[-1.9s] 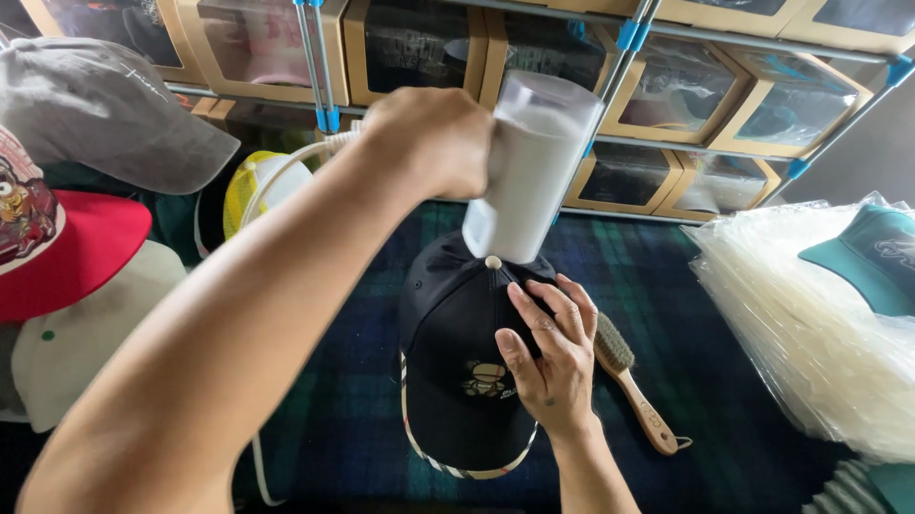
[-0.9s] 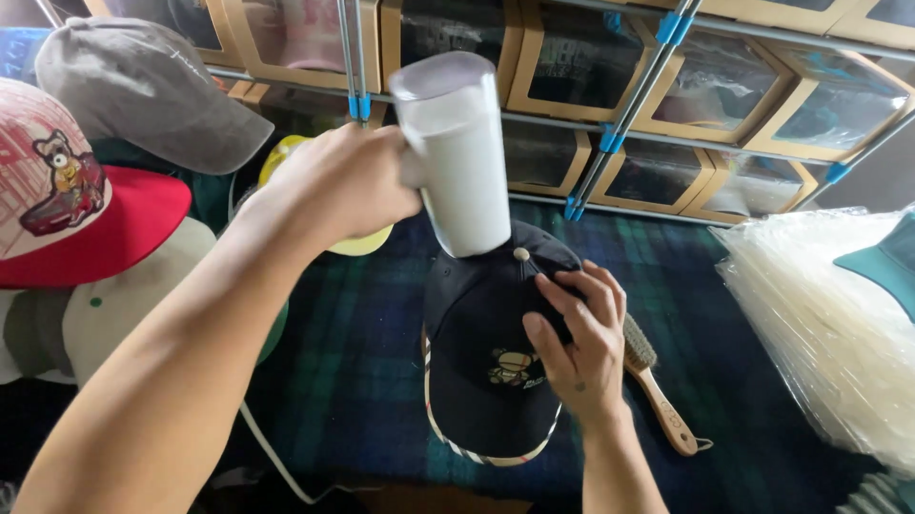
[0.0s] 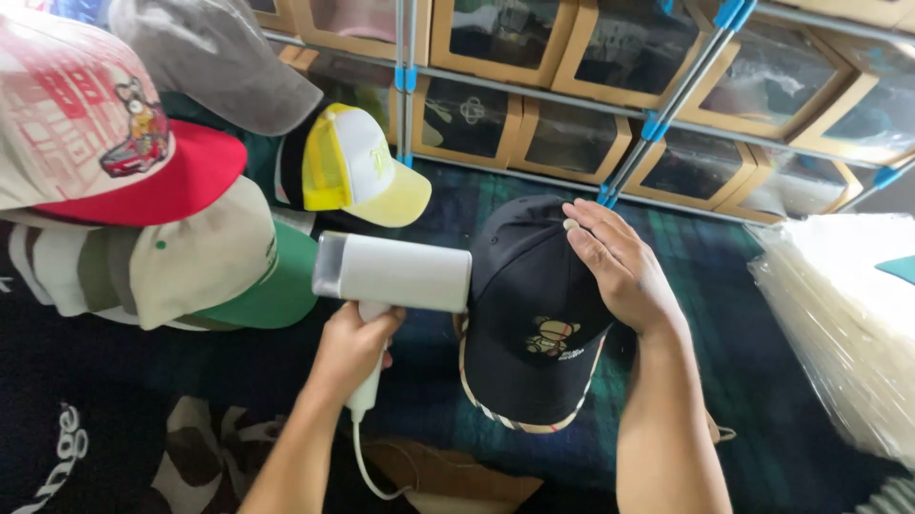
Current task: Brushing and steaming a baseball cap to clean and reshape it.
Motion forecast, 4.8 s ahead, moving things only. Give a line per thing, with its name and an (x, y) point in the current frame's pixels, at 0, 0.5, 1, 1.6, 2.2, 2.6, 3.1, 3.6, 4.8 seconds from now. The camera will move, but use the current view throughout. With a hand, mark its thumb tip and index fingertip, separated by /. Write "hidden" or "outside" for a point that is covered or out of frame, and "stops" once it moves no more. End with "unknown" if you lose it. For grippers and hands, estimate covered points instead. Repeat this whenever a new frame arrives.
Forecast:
white handheld garment steamer: (389, 278) (443, 159) (605, 133) (585, 125) (479, 137) (394, 246) (393, 263) (516, 137) (442, 172)
left hand: (404, 313)/(389, 324) (442, 204)/(401, 181) (547, 139)/(552, 127) (533, 136)/(544, 111) (449, 163)/(429, 155) (398, 284)/(385, 282) (402, 306)/(390, 305) (485, 176)/(458, 154) (441, 210)/(401, 203)
right hand: (572, 228)/(563, 209) (592, 218)/(578, 196) (618, 272)/(627, 244) (617, 269)/(623, 243) (591, 218)/(582, 199) (599, 218)/(580, 201) (603, 220)/(583, 204) (613, 209)/(590, 202) (648, 204)/(615, 195)

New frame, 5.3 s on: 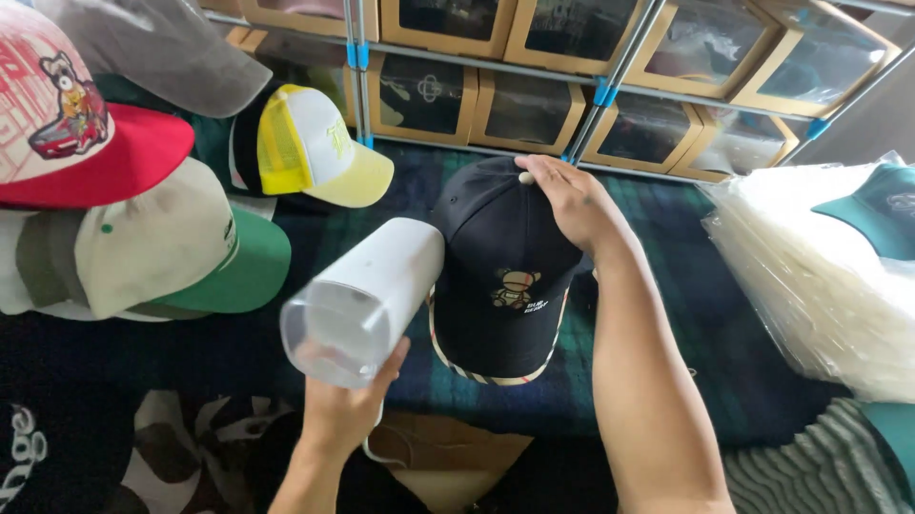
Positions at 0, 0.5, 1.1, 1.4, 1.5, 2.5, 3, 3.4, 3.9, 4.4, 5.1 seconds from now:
white handheld garment steamer: (366, 300) (393, 330) (443, 319) (496, 171) (523, 155) (411, 340) (477, 173) (409, 343) (440, 152) (363, 295) (356, 222)
left hand: (403, 348)/(382, 329) (434, 367)/(392, 309) (466, 326)/(442, 350) (496, 249)/(441, 226) (500, 222)/(455, 197) (499, 343)/(463, 329) (492, 253)/(433, 216) (454, 360)/(425, 351) (467, 219)/(425, 215) (387, 320)/(384, 341) (359, 245)/(348, 267)
right hand: (537, 157)/(513, 161) (524, 159)/(509, 172) (531, 165)/(516, 175) (530, 186)/(517, 197) (528, 183)/(516, 192) (529, 161)/(516, 161) (538, 179)/(525, 171) (522, 158)/(512, 163) (538, 182)/(525, 186) (528, 153)/(515, 159) (531, 158)/(515, 158)

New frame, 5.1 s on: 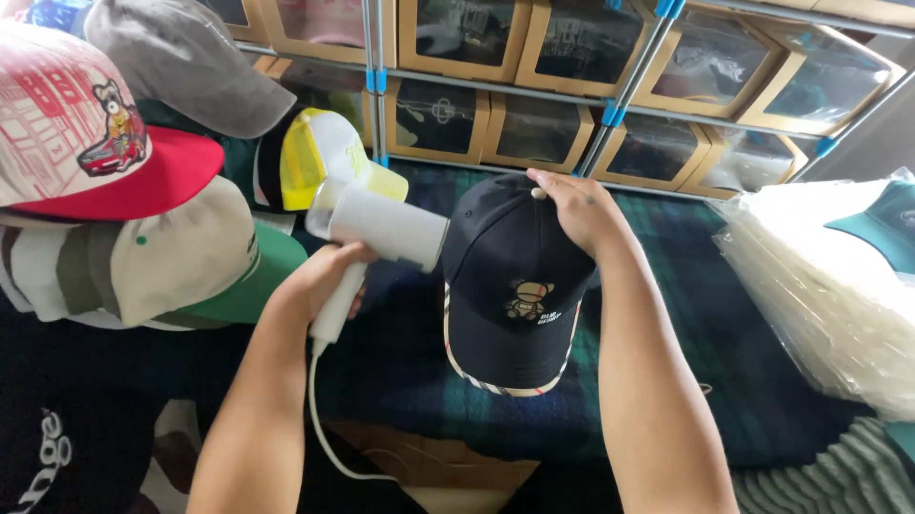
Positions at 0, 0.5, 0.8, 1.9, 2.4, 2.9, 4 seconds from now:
white handheld garment steamer: (375, 231) (415, 301) (634, 260) (564, 107) (582, 122) (677, 186) (682, 294)
left hand: (377, 253)/(366, 275) (461, 356)/(461, 340) (560, 311)/(556, 306) (477, 169)/(498, 180) (478, 171)/(499, 175) (470, 179)/(496, 185) (477, 185)/(481, 184)
right hand: (544, 170)/(528, 171) (449, 434)/(459, 361) (611, 341)/(599, 327) (632, 112)/(627, 119) (616, 116)/(619, 146) (708, 223)/(681, 229) (697, 328)/(667, 334)

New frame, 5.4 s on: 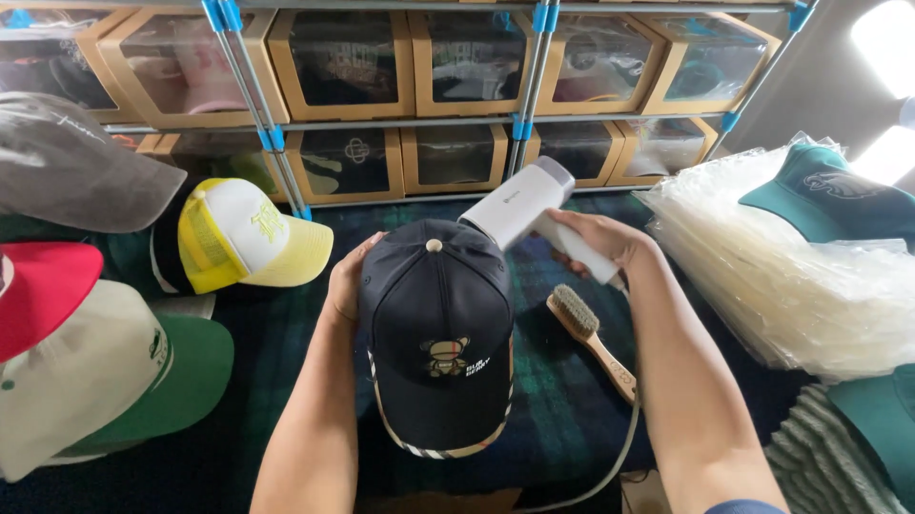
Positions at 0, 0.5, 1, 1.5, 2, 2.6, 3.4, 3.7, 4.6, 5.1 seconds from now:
white handheld garment steamer: (525, 208) (604, 317) (510, 232) (540, 264) (565, 392) (524, 248) (544, 202) (592, 281) (583, 359) (533, 236)
left hand: (384, 241)/(396, 228) (364, 235)/(374, 216) (398, 246)/(412, 226) (393, 237)/(396, 216) (377, 238)/(395, 222) stops
right hand: (550, 211)/(550, 241) (624, 349)/(599, 357) (522, 287)/(535, 269) (556, 338)/(560, 284) (557, 430)/(537, 442) (524, 313)/(542, 290) (556, 230)/(569, 248) (610, 310)/(594, 326) (586, 410)/(584, 372) (540, 304)/(545, 270)

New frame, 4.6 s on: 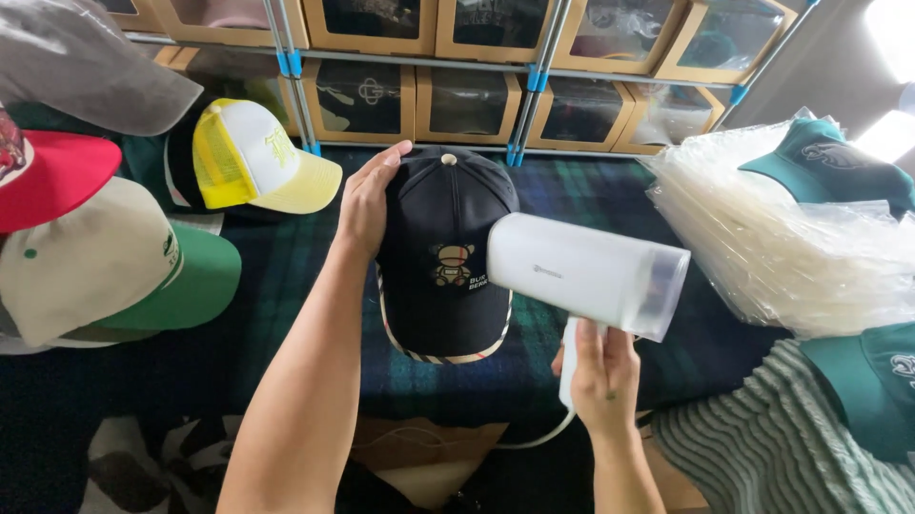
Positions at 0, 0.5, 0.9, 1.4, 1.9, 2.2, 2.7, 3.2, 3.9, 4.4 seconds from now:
white handheld garment steamer: (586, 280) (556, 144) (575, 298) (590, 187) (581, 138) (476, 66) (485, 67) (491, 75) (594, 155) (590, 224)
left hand: (394, 159)/(411, 145) (395, 159)/(411, 146) (393, 157)/(408, 142) (399, 160)/(412, 144) (385, 156)/(404, 163) (381, 150)/(418, 155) (376, 152)/(420, 159) (375, 157)/(410, 155) (372, 163)/(404, 163) (381, 160)/(404, 164)
right hand: (586, 323)/(585, 296) (558, 204)/(561, 185) (569, 356)/(568, 365) (602, 208)/(589, 231) (604, 160)/(604, 191) (504, 78)/(505, 77) (514, 79)/(521, 61) (517, 70)/(530, 105) (613, 177)/(602, 199) (606, 240)/(592, 241)

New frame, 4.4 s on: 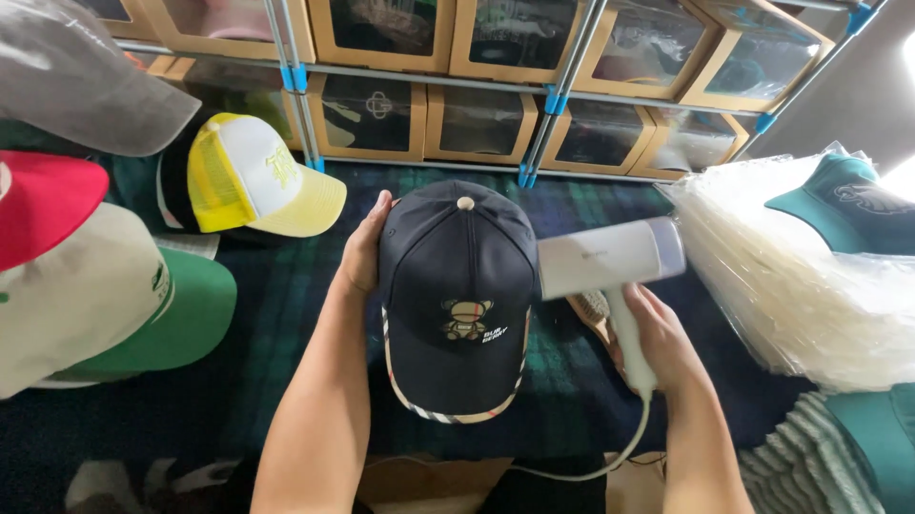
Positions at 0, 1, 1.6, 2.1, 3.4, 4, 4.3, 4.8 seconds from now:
white handheld garment steamer: (609, 266) (312, 171) (473, 103) (458, 94) (293, 249) (291, 240) (367, 128) (293, 208)
left hand: (390, 194)/(414, 196) (335, 232)/(293, 212) (437, 125)/(414, 116) (423, 117)/(400, 101) (303, 286)/(288, 296) (304, 284)/(281, 297) (354, 186)/(317, 158) (295, 264)/(268, 256)
right hand: (626, 286)/(610, 283) (468, 241)/(474, 196) (471, 246)/(477, 208) (473, 247)/(479, 210) (435, 188)/(446, 178) (458, 166)/(455, 177) (466, 175)/(455, 179) (470, 183)/(458, 178)

